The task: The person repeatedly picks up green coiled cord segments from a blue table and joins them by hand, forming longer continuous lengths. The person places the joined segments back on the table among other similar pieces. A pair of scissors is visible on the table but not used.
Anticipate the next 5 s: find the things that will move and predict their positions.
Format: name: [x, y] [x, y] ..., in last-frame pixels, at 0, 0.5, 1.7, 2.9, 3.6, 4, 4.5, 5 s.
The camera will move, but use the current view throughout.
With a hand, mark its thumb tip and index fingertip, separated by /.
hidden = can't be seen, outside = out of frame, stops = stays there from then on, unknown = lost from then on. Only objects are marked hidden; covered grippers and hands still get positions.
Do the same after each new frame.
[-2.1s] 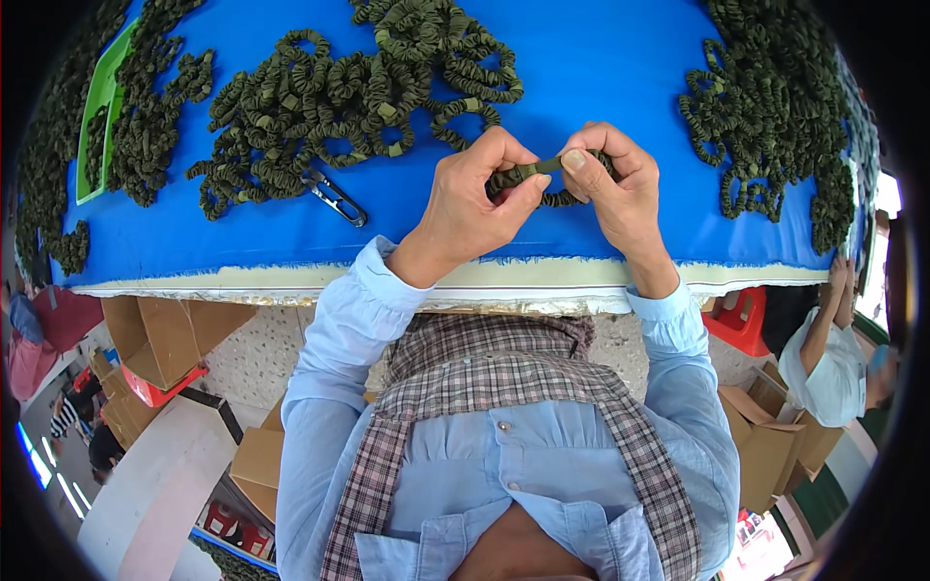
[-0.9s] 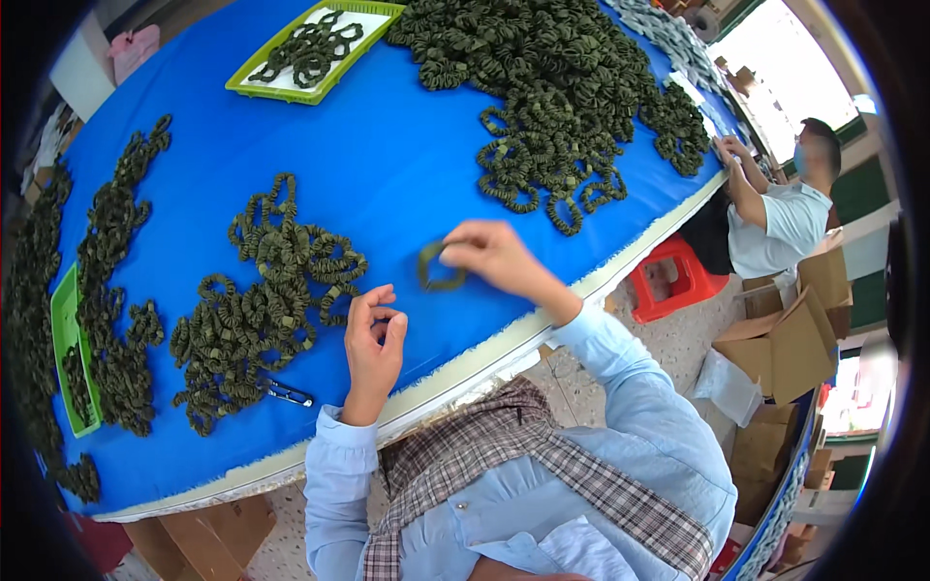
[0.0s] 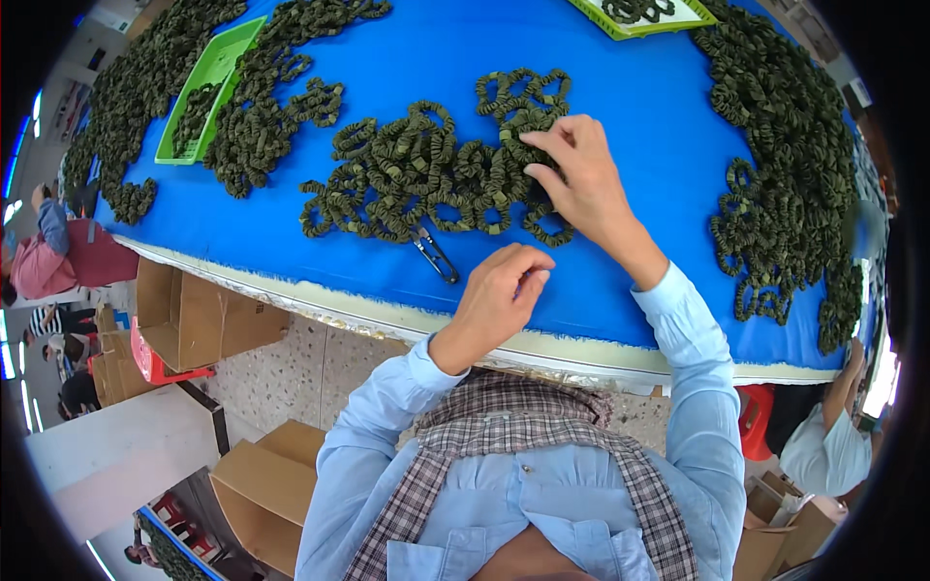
dark green coiled cord loop: hidden [543, 203] [578, 242] [570, 275] [606, 264] stops
left hand: [542, 274]/[547, 265] [527, 196]/[522, 184] [565, 228]/[565, 225] [556, 250]/[558, 243] [557, 232]/[562, 221] [577, 263]/[566, 253] [570, 248]/[559, 254] [548, 236]/[537, 224]
right hand: [542, 165]/[537, 143] [562, 241]/[559, 217] [591, 229]/[587, 207] [589, 271]/[594, 256] [586, 269]/[589, 259] [583, 280]/[592, 241] [583, 274]/[585, 254] [583, 272]/[587, 258]

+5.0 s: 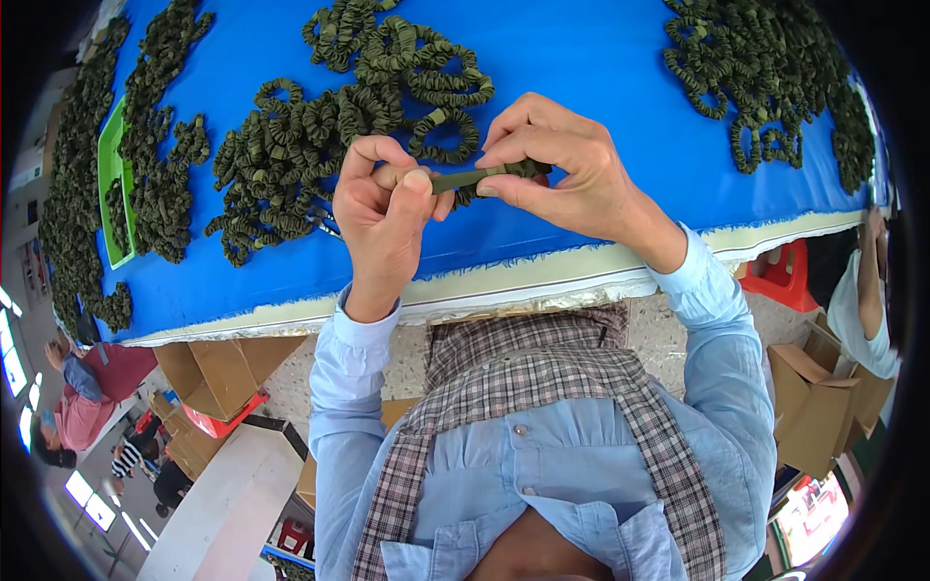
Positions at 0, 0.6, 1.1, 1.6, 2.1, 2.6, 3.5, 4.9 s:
dark green coiled cord loop: [480, 184] [475, 167] [482, 138] [474, 134] [531, 187] [554, 172] [648, 49] [648, 49]
dark green coiled cord loop: [443, 137] [443, 137] [443, 137] [443, 137] [443, 137] [443, 137] [443, 137] [501, 155]
left hand: [417, 169]/[403, 159] [424, 146]/[435, 132] [450, 151]/[454, 125] [426, 166]/[426, 143] [526, 181]/[522, 143] [523, 154]/[522, 146] [385, 268]/[375, 257] [474, 172]/[477, 147]
right hand: [494, 188]/[490, 169] [499, 160]/[495, 141] [512, 124]/[507, 119] [535, 120]/[517, 140] [559, 145]/[544, 181] [587, 164]/[576, 141] [604, 58]/[602, 33] [530, 138]/[528, 142]

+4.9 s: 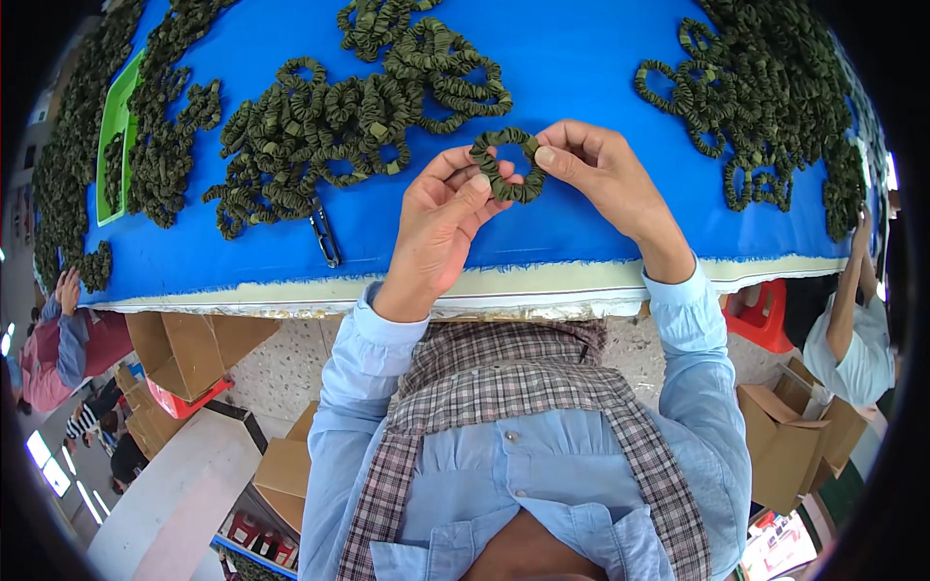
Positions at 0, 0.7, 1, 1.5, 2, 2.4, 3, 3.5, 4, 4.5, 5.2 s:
dark green coiled cord loop: [509, 164] [506, 169] [520, 194] [550, 163] [548, 164] [543, 169] [543, 158] [533, 171] [535, 158] [518, 160] [525, 167]
left hand: [485, 175]/[489, 153] [496, 171]/[495, 145] [491, 155]/[497, 138] [480, 108]/[498, 114] [516, 124]/[524, 125] [548, 165]/[541, 151] [534, 153]/[528, 145] [522, 148]/[526, 132] [518, 128]/[520, 119] [553, 165]/[538, 136] [512, 152]/[517, 133]
right hand: [540, 151]/[536, 156] [530, 163]/[520, 153] [531, 182]/[523, 138] [617, 132]/[593, 114] [585, 130]/[589, 156] [573, 136]/[587, 156] [592, 123]/[599, 146] [535, 152]/[541, 172] [562, 124]/[551, 141] [554, 135]/[561, 160] [533, 159]/[533, 178]

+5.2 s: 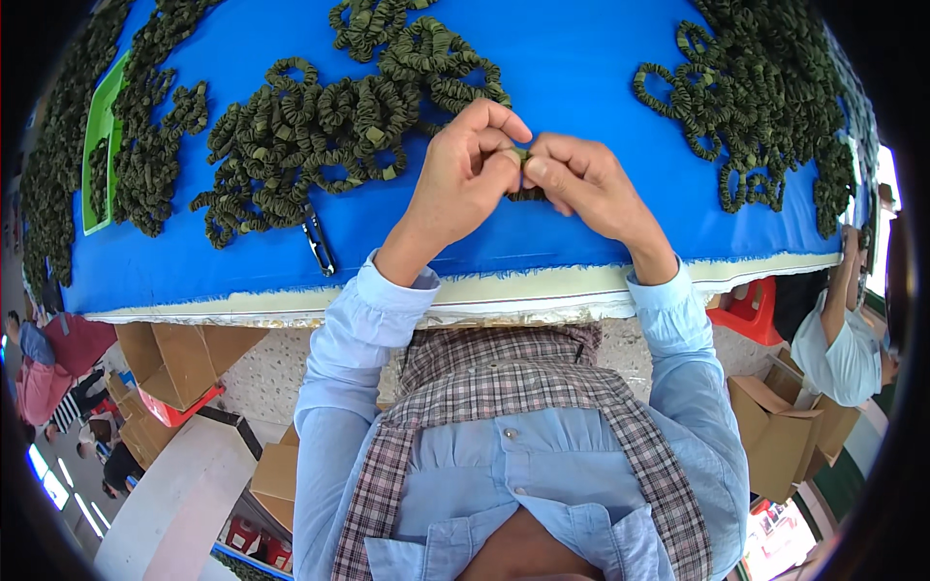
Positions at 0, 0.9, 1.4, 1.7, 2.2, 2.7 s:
dark green coiled cord loop: [525, 173] [518, 167] [535, 151] [527, 172] [530, 160] [517, 167]
left hand: [512, 158]/[517, 137] [554, 170]/[538, 142] [507, 147]/[514, 136] [518, 149]/[523, 131] [482, 138]/[504, 118] [547, 169]/[538, 146]
right hand: [533, 165]/[532, 183] [556, 143]/[553, 167] [608, 117]/[609, 147] [540, 154]/[529, 170] [572, 132]/[563, 154] [557, 149]/[550, 170]

